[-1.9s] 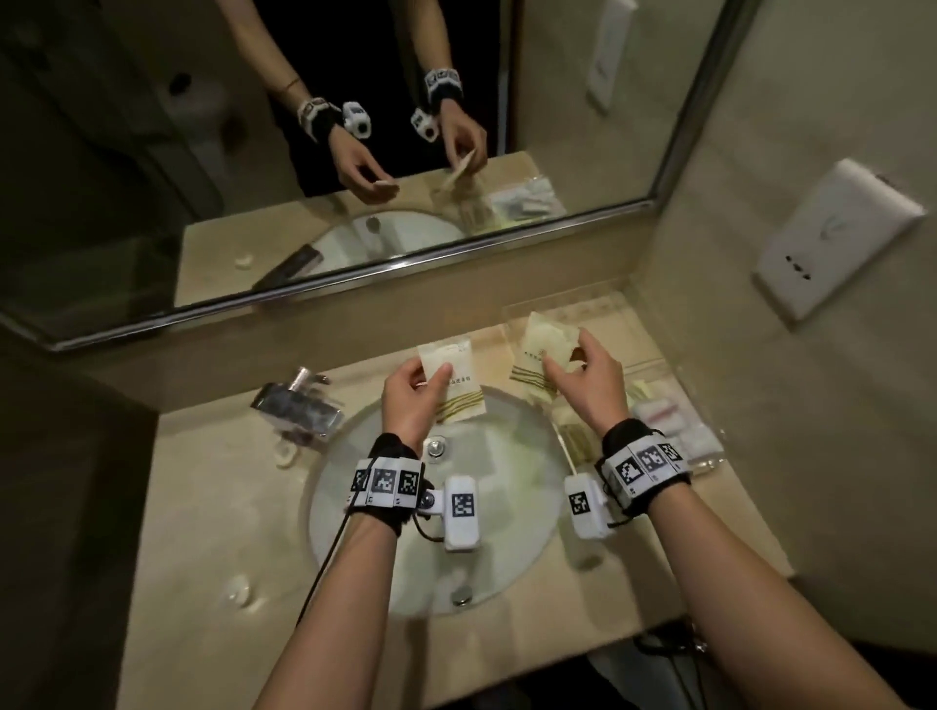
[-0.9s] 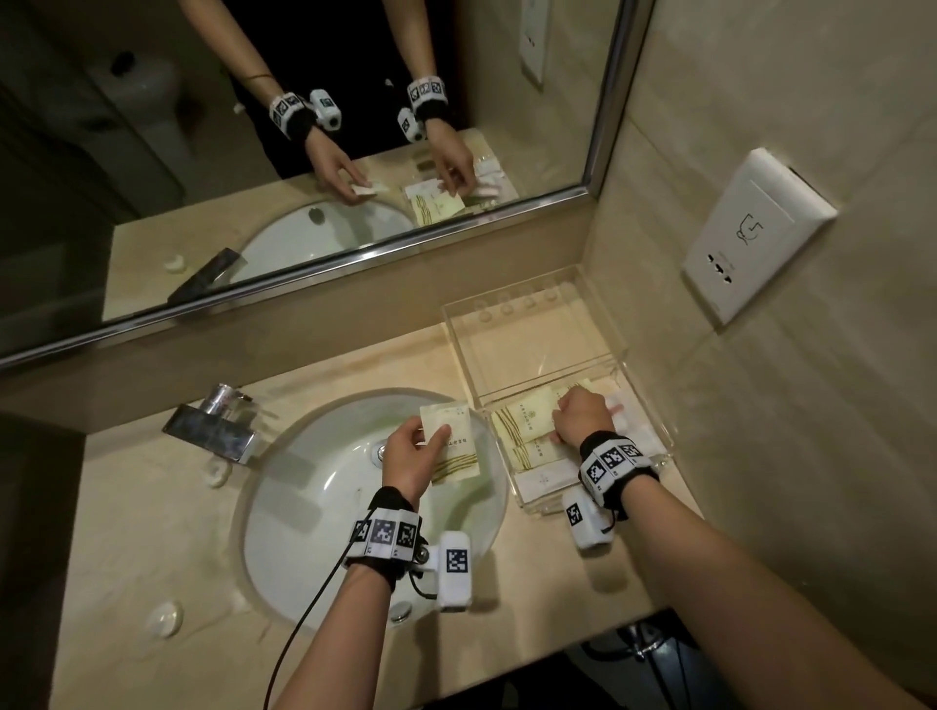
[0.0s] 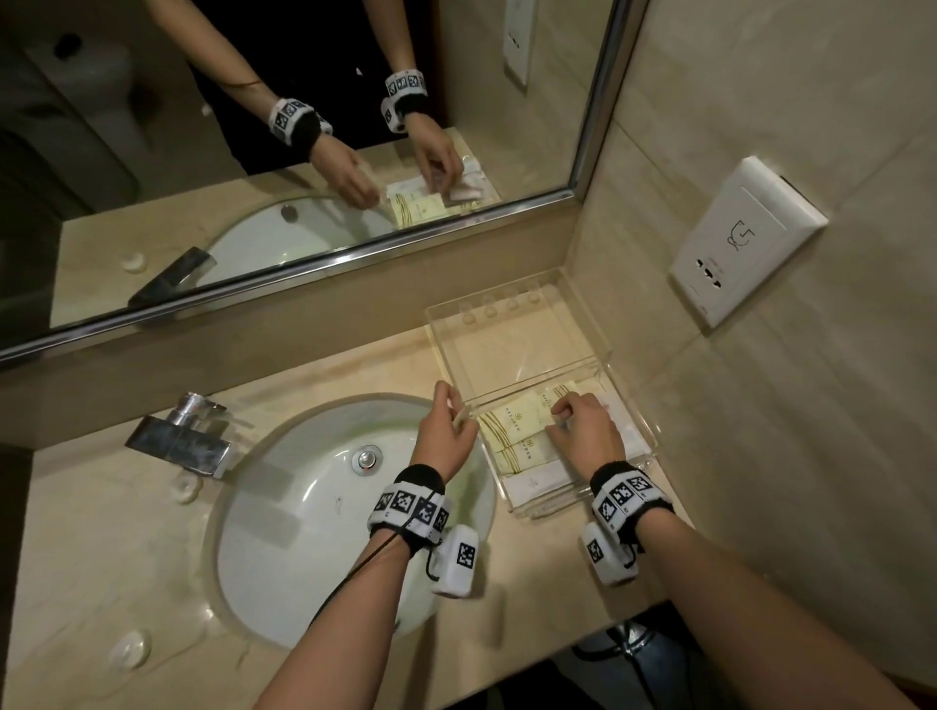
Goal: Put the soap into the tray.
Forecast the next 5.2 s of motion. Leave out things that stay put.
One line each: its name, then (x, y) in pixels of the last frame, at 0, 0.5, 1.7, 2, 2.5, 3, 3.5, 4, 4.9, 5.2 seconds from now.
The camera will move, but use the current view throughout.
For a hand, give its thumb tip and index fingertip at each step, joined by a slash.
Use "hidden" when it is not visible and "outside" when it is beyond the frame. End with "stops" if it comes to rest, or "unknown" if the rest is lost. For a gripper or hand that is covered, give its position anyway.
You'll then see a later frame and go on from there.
cream sachet with gold stripes: (461, 414) hidden (477, 401) (478, 404) (506, 399) (523, 387) (519, 412) (515, 417) (515, 418) (527, 411)
cream sachet with gold stripes: (517, 420) (538, 413) (526, 419) (522, 427) (522, 427) hidden hidden hidden hidden hidden
left hand: (469, 423)/(461, 405) (510, 444)/(516, 415) (488, 405)/(476, 394) (486, 381)/(482, 379) (482, 400)/(477, 397) (508, 410)/(498, 404) (464, 409)/(470, 406) (497, 433)/(496, 423) (511, 436)/(501, 417) (402, 453)/(401, 449)
right hand: (549, 428)/(556, 416) (543, 446)/(559, 426) (534, 434)/(529, 415) (496, 413)/(505, 401) (520, 386)/(526, 383) (525, 418)/(528, 396) (547, 401)/(549, 397) (538, 406)/(546, 398) (543, 396)/(541, 394) (449, 403)/(449, 403)

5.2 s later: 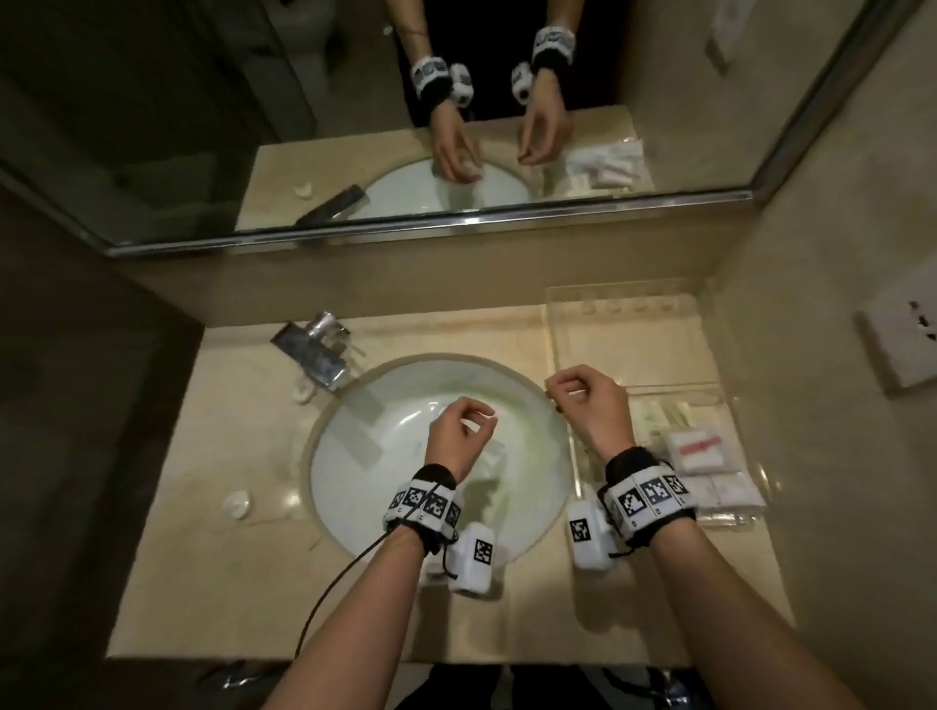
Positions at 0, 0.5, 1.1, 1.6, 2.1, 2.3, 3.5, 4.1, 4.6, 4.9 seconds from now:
round white wrapped soap: (237, 505) (237, 505) (231, 501) (237, 492) (349, 434) (427, 430) (604, 428) (612, 421) (671, 422) (682, 419)
round white wrapped soap: (303, 389) (303, 389) (293, 397) (303, 412) (406, 420) (475, 411) (714, 415) (709, 413) (718, 408) (718, 408)
left hand: (493, 420)/(493, 416) (285, 475)/(290, 469) (234, 521)/(215, 492) (242, 505)/(231, 483) (347, 445)/(345, 427) (413, 432)/(429, 418) (607, 438)/(608, 422) (615, 423)/(612, 410) (665, 425)/(666, 401) (661, 420)/(679, 414)
right hand: (553, 386)/(553, 386) (350, 423)/(351, 421) (296, 420)/(283, 387) (294, 421)/(289, 405) (394, 423)/(400, 411) (477, 417)/(468, 410) (719, 416)/(723, 409) (704, 417)/(719, 407) (674, 426)/(680, 424) (690, 417)/(696, 423)

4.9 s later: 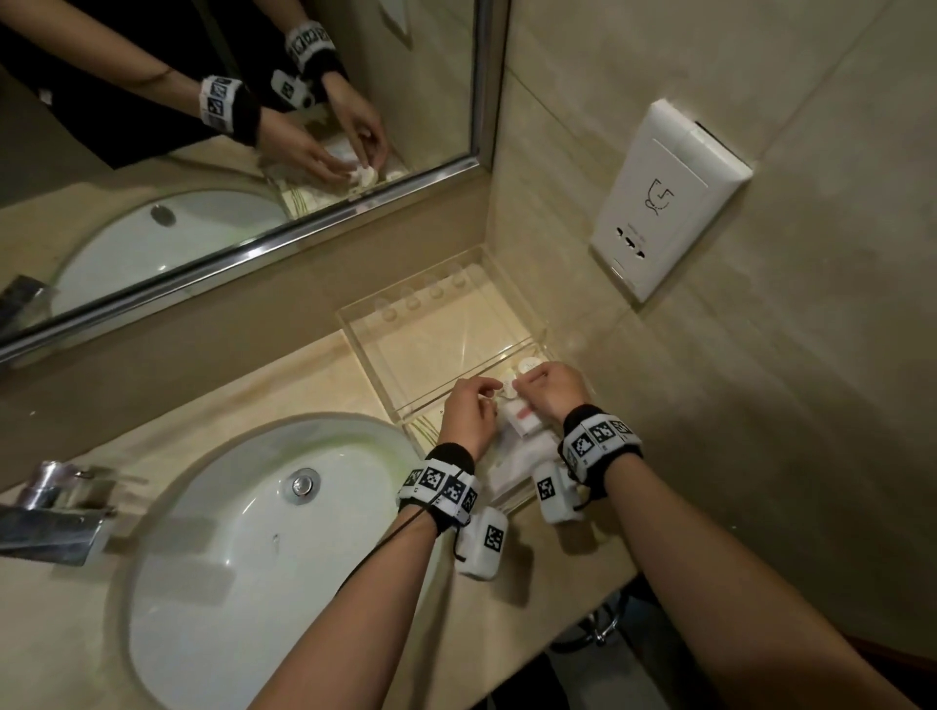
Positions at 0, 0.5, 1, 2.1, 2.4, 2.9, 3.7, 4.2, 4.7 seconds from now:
cream sachet with gold stripes: (432, 425) (432, 425) (432, 425) (432, 425) (432, 425) (432, 425) (432, 425) (432, 425) (463, 414)
left hand: (488, 400)/(501, 387) (506, 405)/(517, 379) (506, 404)/(518, 370) (458, 412)/(466, 408) (456, 466)/(457, 460) (502, 459)/(513, 435) (471, 473)/(471, 459) (477, 505)/(470, 484) (460, 450)/(454, 423)
right hand: (513, 383)/(520, 386) (531, 383)/(539, 366) (535, 382)/(541, 358) (551, 410)/(547, 398) (523, 453)/(517, 416) (529, 429)/(529, 399) (524, 433)/(514, 414) (501, 451)/(499, 422) (469, 412)/(485, 410)

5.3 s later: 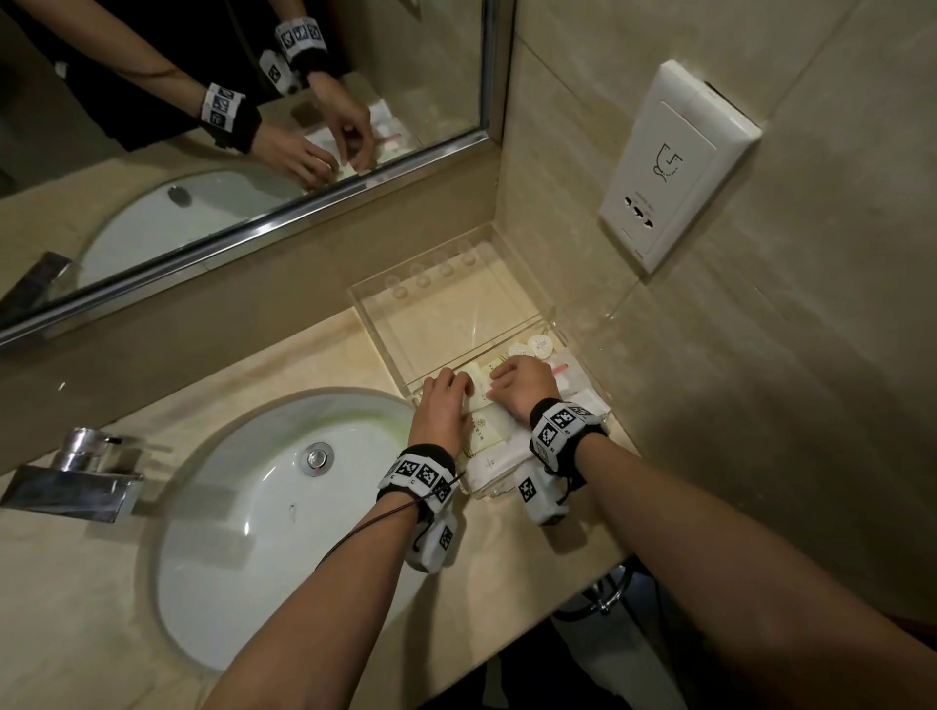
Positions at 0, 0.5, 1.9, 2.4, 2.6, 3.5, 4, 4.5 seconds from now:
left hand: (463, 420)/(469, 396) (456, 425)/(457, 400) (495, 471)/(490, 451) (480, 428)/(466, 386) (481, 420)/(474, 381) (516, 438)/(513, 402) (493, 431)/(487, 402) (449, 457)/(433, 459)
right hand: (488, 393)/(492, 380) (472, 440)/(460, 414) (548, 432)/(560, 409) (558, 424)/(569, 401) (558, 425)/(570, 399) (521, 364)/(536, 345) (516, 367)/(528, 346) (578, 426)/(593, 438)

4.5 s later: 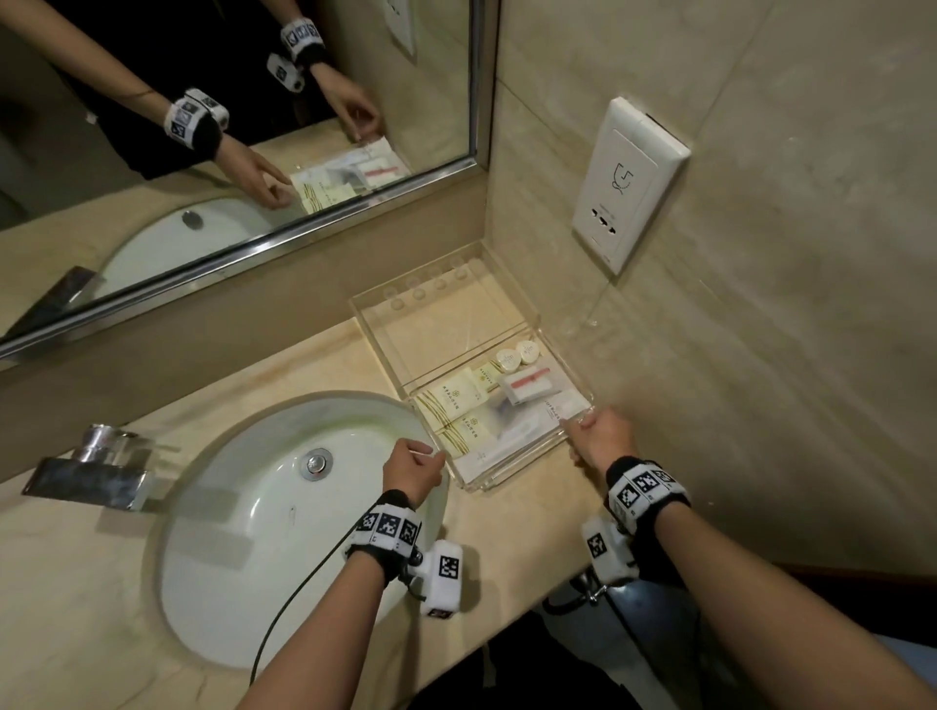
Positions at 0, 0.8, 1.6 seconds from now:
clear acrylic toiletries tray: (499, 410) (496, 402) (462, 346)
left hand: (443, 451)/(428, 454) (446, 458)/(428, 432) (422, 414)/(430, 425)
right hand: (562, 421)/(576, 432) (548, 422)/(557, 415) (511, 362)/(509, 367)

